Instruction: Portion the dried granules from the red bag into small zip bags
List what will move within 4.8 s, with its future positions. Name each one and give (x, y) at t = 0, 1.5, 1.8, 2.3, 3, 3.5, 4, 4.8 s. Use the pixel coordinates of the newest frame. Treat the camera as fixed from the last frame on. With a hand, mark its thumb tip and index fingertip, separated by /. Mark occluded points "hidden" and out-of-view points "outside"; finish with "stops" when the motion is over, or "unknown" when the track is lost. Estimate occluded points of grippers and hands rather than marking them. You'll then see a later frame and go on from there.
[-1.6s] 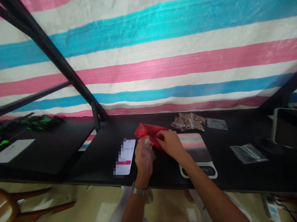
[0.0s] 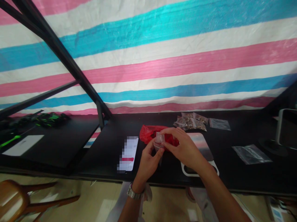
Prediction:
small clear zip bag: (159, 148) (164, 159) (154, 147) (167, 155) (143, 147) (163, 160) (166, 158) (157, 155)
small clear scoop cup: (160, 138) (170, 137) (161, 141) (169, 132) (170, 133) (167, 131) (166, 131) (162, 136)
left hand: (164, 147)/(162, 138) (173, 158)/(173, 151) (159, 142)/(158, 138) (173, 150)/(173, 146) (143, 135)/(144, 134) (171, 151)/(170, 147) (166, 143)/(170, 143) (159, 142)/(159, 141)
right hand: (163, 140)/(159, 135) (169, 140)/(167, 137) (162, 142)/(161, 139) (168, 133)/(169, 130) (169, 135)/(168, 131) (169, 132)/(167, 129) (168, 133)/(165, 131) (163, 138)/(161, 138)

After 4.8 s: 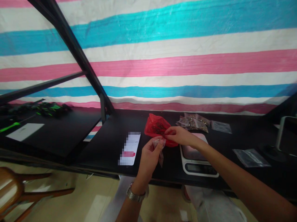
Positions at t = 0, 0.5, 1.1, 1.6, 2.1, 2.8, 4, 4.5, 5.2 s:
red plastic bag of granules: (158, 129) (155, 129) (155, 129) (155, 129) (155, 129) (160, 137) (162, 128) (162, 129) (163, 136)
small clear zip bag: (160, 151) (158, 154) (159, 148) (157, 150) (155, 152) (148, 148) (154, 144) (155, 139) (150, 141)
left hand: (164, 139)/(162, 138) (165, 146)/(163, 142) (166, 148)/(160, 136) (163, 148)/(158, 138) (161, 143)/(158, 140) (149, 137)/(150, 135) (156, 135)/(155, 132) (152, 131)/(155, 130) (147, 131)/(151, 128)
right hand: (166, 136)/(164, 136) (162, 136)/(161, 136) (164, 137)/(162, 132) (165, 132)/(161, 127) (162, 133)/(160, 130) (162, 133)/(160, 135) (168, 123)/(169, 122) (163, 129)/(162, 127) (164, 131)/(164, 133)

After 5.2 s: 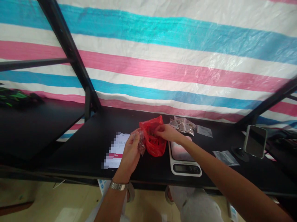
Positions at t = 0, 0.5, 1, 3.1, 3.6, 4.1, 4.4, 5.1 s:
red plastic bag of granules: (154, 137) (153, 137) (153, 139) (148, 141) (148, 140) (149, 141) (151, 143) (151, 137)
small clear zip bag: (141, 142) (139, 143) (136, 141) (142, 155) (142, 154) (142, 155) (143, 156) (143, 148)
small clear scoop cup: (153, 132) (152, 132) (156, 132) (148, 135) (146, 136) (148, 136) (151, 138) (154, 132)
left hand: (140, 131)/(142, 129) (137, 130)/(141, 130) (140, 133)/(138, 130) (149, 148)/(145, 142) (149, 148)/(145, 144) (148, 147)/(145, 146) (150, 145)/(146, 144) (150, 142)/(145, 137)
right hand: (155, 133)/(155, 135) (152, 134)/(152, 137) (155, 133)/(154, 134) (149, 137)/(148, 136) (148, 139)/(147, 139) (155, 138)/(155, 136) (152, 142)/(151, 144) (156, 130)/(156, 132)

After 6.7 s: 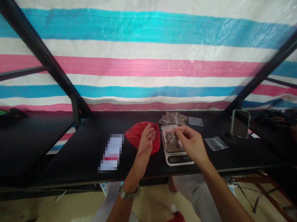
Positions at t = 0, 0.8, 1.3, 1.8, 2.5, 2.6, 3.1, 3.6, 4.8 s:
small clear zip bag: (171, 138) (179, 136) (179, 136) (179, 136) (177, 138) (177, 138) (181, 130) (182, 134) (182, 131)
left hand: (149, 139)/(150, 125) (152, 135)/(157, 135) (153, 133)/(159, 134) (151, 134)/(156, 135) (148, 134)/(153, 136) (148, 134)/(153, 136) (169, 140)/(173, 137) (171, 131)/(173, 133) (177, 130)/(175, 129)
right hand: (174, 129)/(173, 133) (205, 130)/(202, 131) (203, 130)/(200, 132) (198, 130)/(194, 131) (174, 126)/(174, 129) (174, 126)/(174, 129) (184, 125)/(184, 130) (185, 127)/(183, 125) (186, 125)/(191, 123)

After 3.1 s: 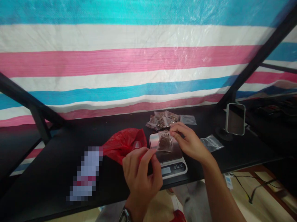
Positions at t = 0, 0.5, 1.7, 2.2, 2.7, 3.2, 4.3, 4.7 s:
small clear zip bag: (165, 142) (165, 147) (167, 142) (165, 144) (164, 143) (163, 144) (184, 119) (181, 122)
left hand: (152, 155)/(155, 151) (155, 141)/(159, 143) (163, 138)/(162, 136) (161, 138)/(162, 140) (160, 138)/(162, 140) (160, 140)/(160, 143) (145, 140)/(149, 142) (148, 155)/(155, 158)
right hand: (171, 131)/(171, 137) (171, 135)/(170, 132) (172, 132)/(179, 127) (169, 135)/(173, 129) (165, 137)/(167, 126) (161, 141)/(162, 128) (183, 116)/(181, 118) (154, 129)/(154, 130)

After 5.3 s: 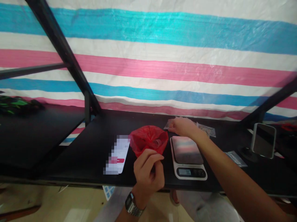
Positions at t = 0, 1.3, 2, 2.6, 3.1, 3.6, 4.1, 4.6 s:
red plastic bag of granules: (148, 139) (150, 137) (150, 139) (158, 135) (157, 136) (155, 131) (149, 134) (146, 135)
small clear scoop cup: (157, 142) (160, 137) (162, 145) (175, 140) (172, 157) hidden hidden hidden
left hand: (156, 157)/(164, 159) (151, 148)/(155, 146) (166, 153)/(163, 149) (171, 148)/(169, 137) (173, 147)/(174, 139) (161, 151)/(158, 138) (150, 159)/(158, 149) (150, 156)/(158, 150)
right hand: (169, 130)/(170, 130) (160, 132)/(162, 134) (155, 139)/(160, 148) (167, 135)/(172, 144) (161, 158)/(169, 164) (163, 118)/(169, 123) (154, 140)/(151, 128) (153, 144)/(151, 143)

